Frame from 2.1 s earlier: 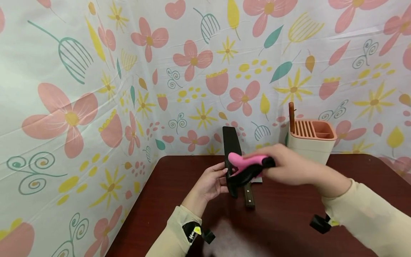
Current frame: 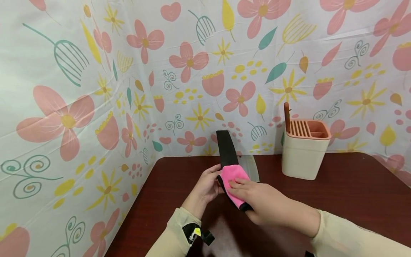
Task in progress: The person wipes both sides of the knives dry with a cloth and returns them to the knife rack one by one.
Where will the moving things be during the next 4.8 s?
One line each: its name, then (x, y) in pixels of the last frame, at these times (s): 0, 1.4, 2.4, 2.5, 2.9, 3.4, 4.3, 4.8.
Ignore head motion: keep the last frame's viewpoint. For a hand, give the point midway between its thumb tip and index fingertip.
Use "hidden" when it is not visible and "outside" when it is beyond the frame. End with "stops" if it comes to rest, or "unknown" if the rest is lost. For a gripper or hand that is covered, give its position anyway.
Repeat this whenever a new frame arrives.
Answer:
black kitchen knife: (229, 155) (226, 157) (217, 160) (218, 159) (220, 156) (227, 163) stops
pink and black cloth: (235, 183) (271, 173) (273, 173) (272, 173) (273, 173) (274, 172) (275, 172) (276, 169)
left hand: (232, 167) (228, 168) (234, 168) (235, 167) (236, 165) (241, 169) (238, 168) (242, 169)
right hand: (244, 198) (283, 174) (286, 175) (286, 175) (287, 174) (287, 173) (288, 173) (289, 169)

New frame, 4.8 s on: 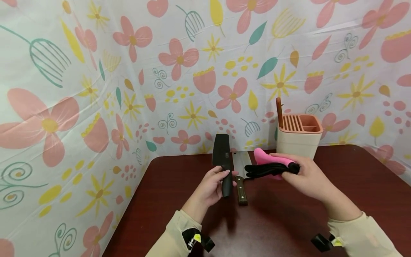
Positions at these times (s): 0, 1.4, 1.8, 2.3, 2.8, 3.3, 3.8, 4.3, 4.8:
pink and black cloth: (270, 165) (222, 135) (218, 146) (221, 156) (231, 149) (231, 120) (223, 132) (220, 143) (222, 156)
right hand: (282, 164) (228, 144) (228, 155) (233, 165) (240, 144) (240, 119) (227, 139) (226, 150) (231, 164)

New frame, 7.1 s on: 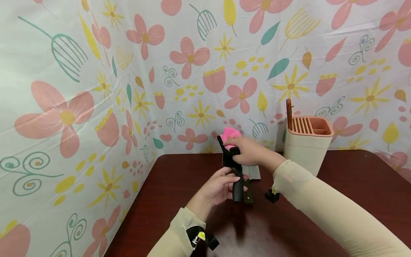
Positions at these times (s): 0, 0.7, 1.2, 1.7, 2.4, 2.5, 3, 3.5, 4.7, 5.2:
black kitchen knife: (232, 163) (233, 165) (228, 142) (224, 141) (223, 153) (223, 154) (221, 157) (222, 159) (227, 156) (227, 158)
pink and black cloth: (230, 140) (228, 155) (230, 158) (229, 161) (235, 172) (235, 173) (240, 180) (245, 187) (243, 169) (243, 173)
left hand: (246, 171) (247, 172) (246, 171) (240, 170) (243, 164) (242, 164) (237, 169) (238, 167) (244, 171) (244, 174)
right hand: (235, 150) (238, 164) (240, 163) (240, 171) (247, 182) (247, 183) (252, 189) (258, 196) (250, 176) (251, 183)

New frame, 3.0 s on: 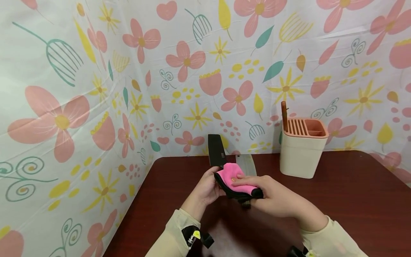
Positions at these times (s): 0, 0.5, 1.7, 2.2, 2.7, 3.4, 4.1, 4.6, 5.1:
pink and black cloth: (236, 181) (241, 189) (239, 171) (239, 174) (237, 182) (237, 190) (239, 199) (243, 195) (301, 191)
right hand: (247, 191) (254, 197) (246, 177) (247, 185) (247, 192) (250, 203) (252, 210) (260, 202) (312, 194)

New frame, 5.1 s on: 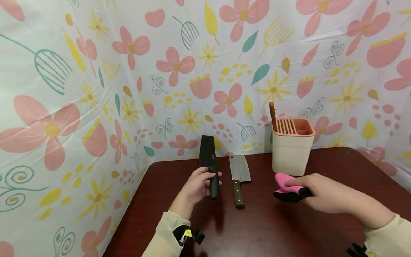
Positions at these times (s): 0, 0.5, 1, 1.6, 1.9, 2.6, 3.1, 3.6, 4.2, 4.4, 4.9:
black kitchen knife: (209, 163) (212, 161) (217, 161) (213, 157) (213, 160) (210, 146) (230, 123) (261, 101) (273, 96) (273, 101) (277, 110)
pink and black cloth: (290, 188) (322, 195) (324, 197) (324, 197) (325, 197) (333, 208) stops
left hand: (222, 169) (223, 169) (221, 171) (215, 169) (210, 164) (211, 136) (226, 99) (258, 70) (274, 61) (277, 64) (282, 74)
right hand: (301, 190) (331, 202) (332, 205) (332, 206) (333, 207) (322, 152) (314, 136) stops

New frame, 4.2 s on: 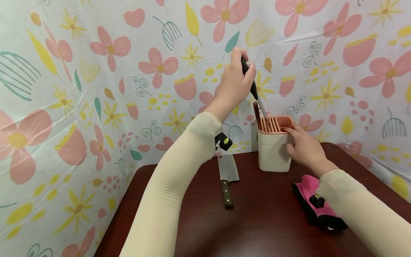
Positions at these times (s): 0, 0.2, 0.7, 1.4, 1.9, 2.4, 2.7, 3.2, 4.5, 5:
black kitchen knife: (256, 96) (256, 101) (260, 109) (267, 123) (267, 122) stops
left hand: (256, 62) (259, 64) (264, 74) (276, 99) (278, 106) (278, 107) (277, 102) (277, 101) (249, 145) (228, 178)
right hand: (295, 136) (295, 135) (295, 135) (296, 136) (296, 135) (295, 135) (295, 135) (295, 136) (295, 159) (313, 196)

